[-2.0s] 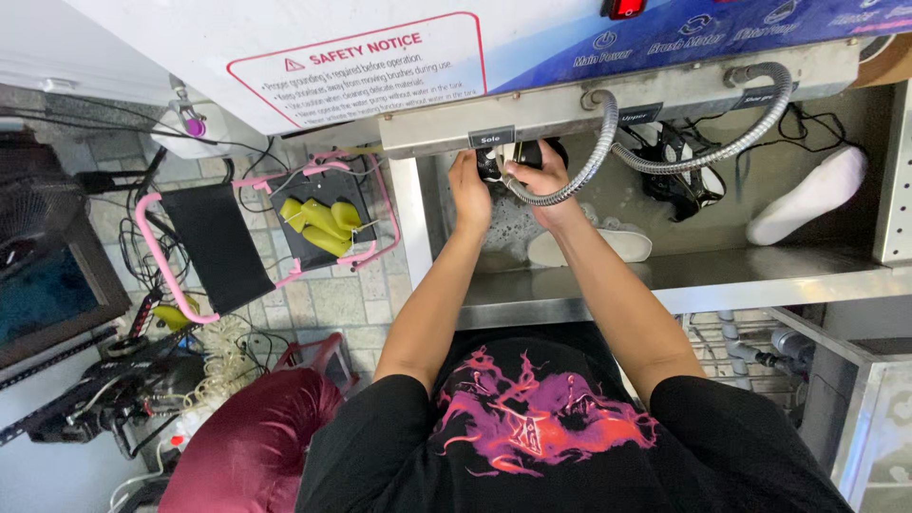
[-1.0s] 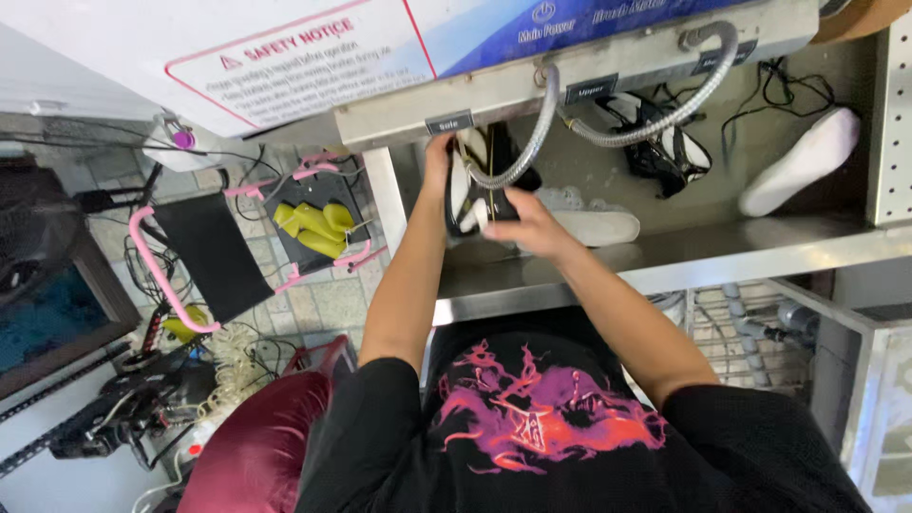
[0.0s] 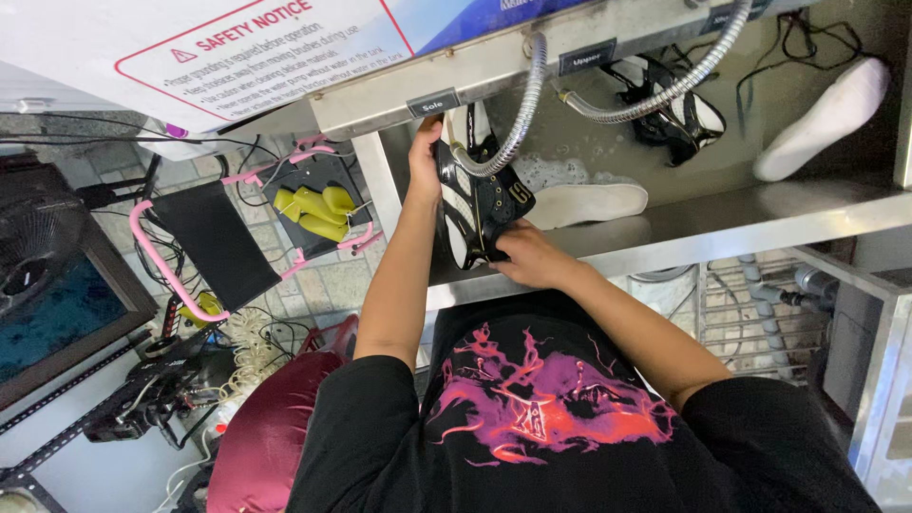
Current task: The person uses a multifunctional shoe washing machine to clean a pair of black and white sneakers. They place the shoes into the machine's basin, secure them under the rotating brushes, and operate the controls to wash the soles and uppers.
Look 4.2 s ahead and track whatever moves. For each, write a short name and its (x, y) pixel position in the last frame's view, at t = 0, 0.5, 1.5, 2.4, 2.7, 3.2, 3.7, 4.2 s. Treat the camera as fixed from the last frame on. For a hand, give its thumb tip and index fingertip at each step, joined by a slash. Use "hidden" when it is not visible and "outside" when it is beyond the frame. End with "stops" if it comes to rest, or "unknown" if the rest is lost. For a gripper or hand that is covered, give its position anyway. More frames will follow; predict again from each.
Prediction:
black and white sneaker: (477, 197) (472, 194) (473, 198) (485, 177) (500, 169) (515, 164) (524, 169) (511, 188)
left hand: (433, 127)/(447, 103) (426, 114)/(438, 100) (422, 134)/(430, 118) (434, 117)/(435, 112) (462, 134)/(457, 123) (434, 122)/(430, 102) (399, 106)/(417, 91) (399, 122)/(432, 103)
right hand: (494, 270)/(506, 258) (475, 260)/(485, 245) (481, 273)/(488, 256) (502, 240)/(501, 236) (526, 222)/(521, 217) (509, 206)/(508, 202) (476, 218)/(485, 209) (565, 238)/(598, 196)

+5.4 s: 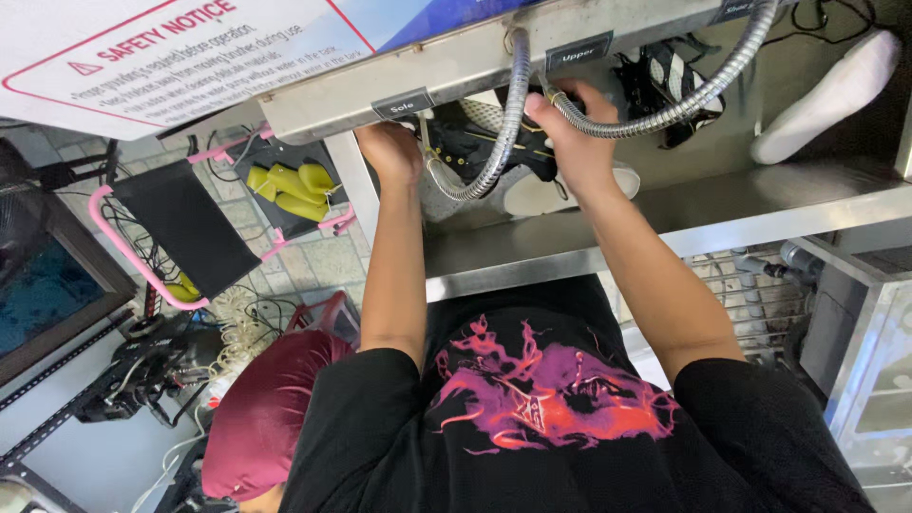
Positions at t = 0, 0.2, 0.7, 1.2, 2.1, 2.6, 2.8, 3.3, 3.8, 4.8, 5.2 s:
black and white sneaker: (487, 140) (522, 132) (486, 130) (510, 143) (490, 141) (451, 139) (452, 126) (500, 156) (516, 184) (550, 105) (557, 135)
left hand: (361, 107)/(376, 84) (383, 98)/(393, 77) (365, 101)/(375, 79) (393, 119)/(393, 92) (365, 60)/(376, 41) (387, 41)/(404, 30) (387, 35)/(405, 24) (416, 63)/(435, 56) (446, 69)/(482, 69) (430, 24)/(461, 1) (478, 29)/(507, 18)
right hand: (537, 103)/(550, 89) (572, 81)/(577, 74) (546, 65)/(550, 56) (585, 119)/(587, 95) (515, 141)/(520, 109) (463, 132)/(472, 101) (455, 110)/(460, 91) (534, 193)/(549, 145) (562, 239)/(573, 194) (558, 169)/(603, 101) (561, 209)/(598, 147)

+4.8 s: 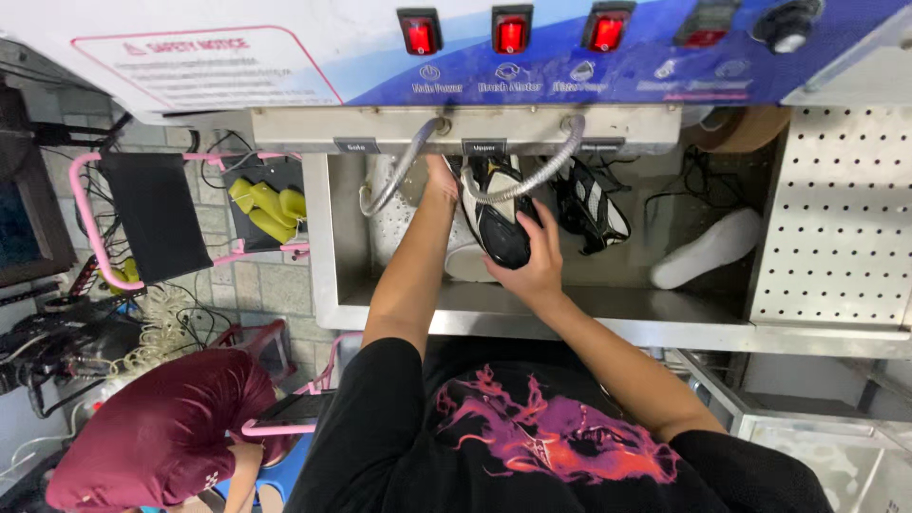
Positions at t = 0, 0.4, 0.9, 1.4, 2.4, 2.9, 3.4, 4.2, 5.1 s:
black and white sneaker: (496, 207) (500, 231) (510, 227) (511, 211) (515, 199) (488, 192) (488, 195) (504, 230) (495, 246)
left hand: (424, 124)/(453, 115) (460, 138)/(485, 137) (458, 117)/(485, 115) (463, 124)/(491, 122) (451, 117)/(481, 112) (443, 114)/(472, 107) (444, 123)/(474, 117) (449, 132)/(480, 126) (457, 161)/(492, 158)
right hand: (486, 255)/(522, 213) (489, 291)/(523, 248) (478, 269)/(535, 227) (475, 245)/(545, 199) (469, 226)/(540, 184) (455, 187)/(502, 160) (469, 178)/(515, 144) (475, 269)/(538, 228) (483, 300)/(536, 262)

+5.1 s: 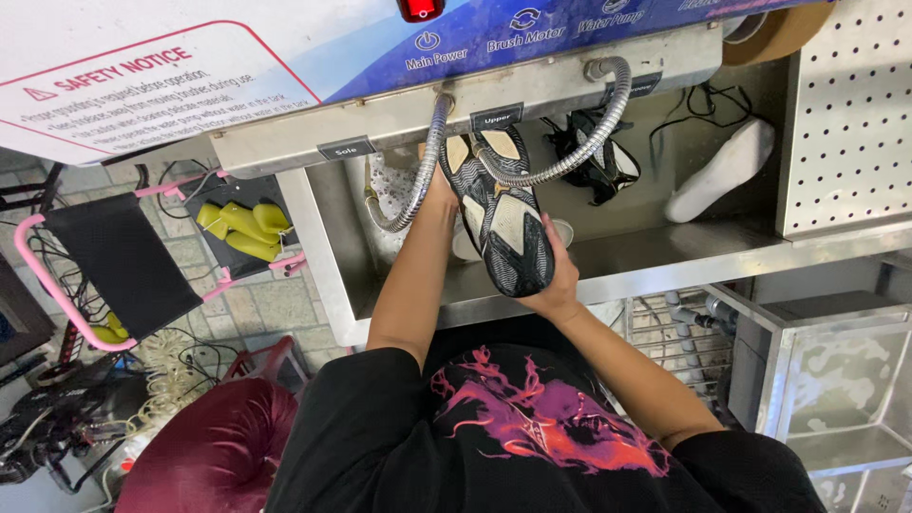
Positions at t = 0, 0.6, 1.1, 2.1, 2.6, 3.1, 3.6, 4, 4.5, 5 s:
black and white sneaker: (499, 211) (492, 196) (460, 217) (474, 164) (471, 171) (473, 166) (491, 196) (487, 200) (471, 215) (503, 209)
flexible metal hose: (587, 150) (587, 150) (587, 150) (587, 150) (587, 150) (587, 150) (587, 150) (587, 150) (584, 157) (653, 128)
left hand: (436, 128)/(473, 117) (423, 109)/(452, 98) (424, 111)/(455, 102) (422, 96)/(454, 86) (403, 96)/(433, 81) (406, 94)/(437, 81) (432, 123)/(464, 115) (417, 120)/(450, 109) (401, 133)/(433, 118) (441, 137)/(472, 134)
right hand: (501, 270)/(551, 219) (482, 255)/(535, 184) (446, 255)/(499, 192) (453, 183)/(492, 139) (456, 159)/(480, 152) (453, 163)/(482, 139) (481, 255)/(535, 186) (478, 260)/(532, 197) (488, 183)/(486, 171) (629, 160)/(622, 157)

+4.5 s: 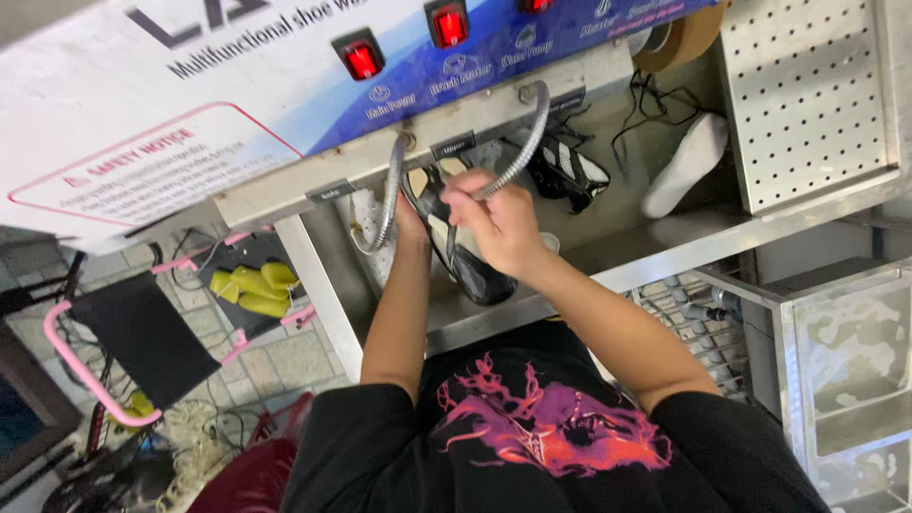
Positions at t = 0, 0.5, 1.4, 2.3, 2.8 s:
black and white sneaker: (459, 239) (486, 228) (506, 228) (521, 231) (550, 194)
flexible metal hose: (522, 160) (589, 129) (594, 133) (598, 126) (513, 165)
left hand: (383, 175)/(411, 158) (419, 173)/(446, 166) (442, 175)/(476, 168) (468, 171)/(499, 166) (463, 117)/(502, 111)
right hand: (456, 200)/(452, 190) (577, 161)/(571, 160) (565, 169)/(572, 154) (570, 172)/(580, 154) (551, 258)/(603, 197)

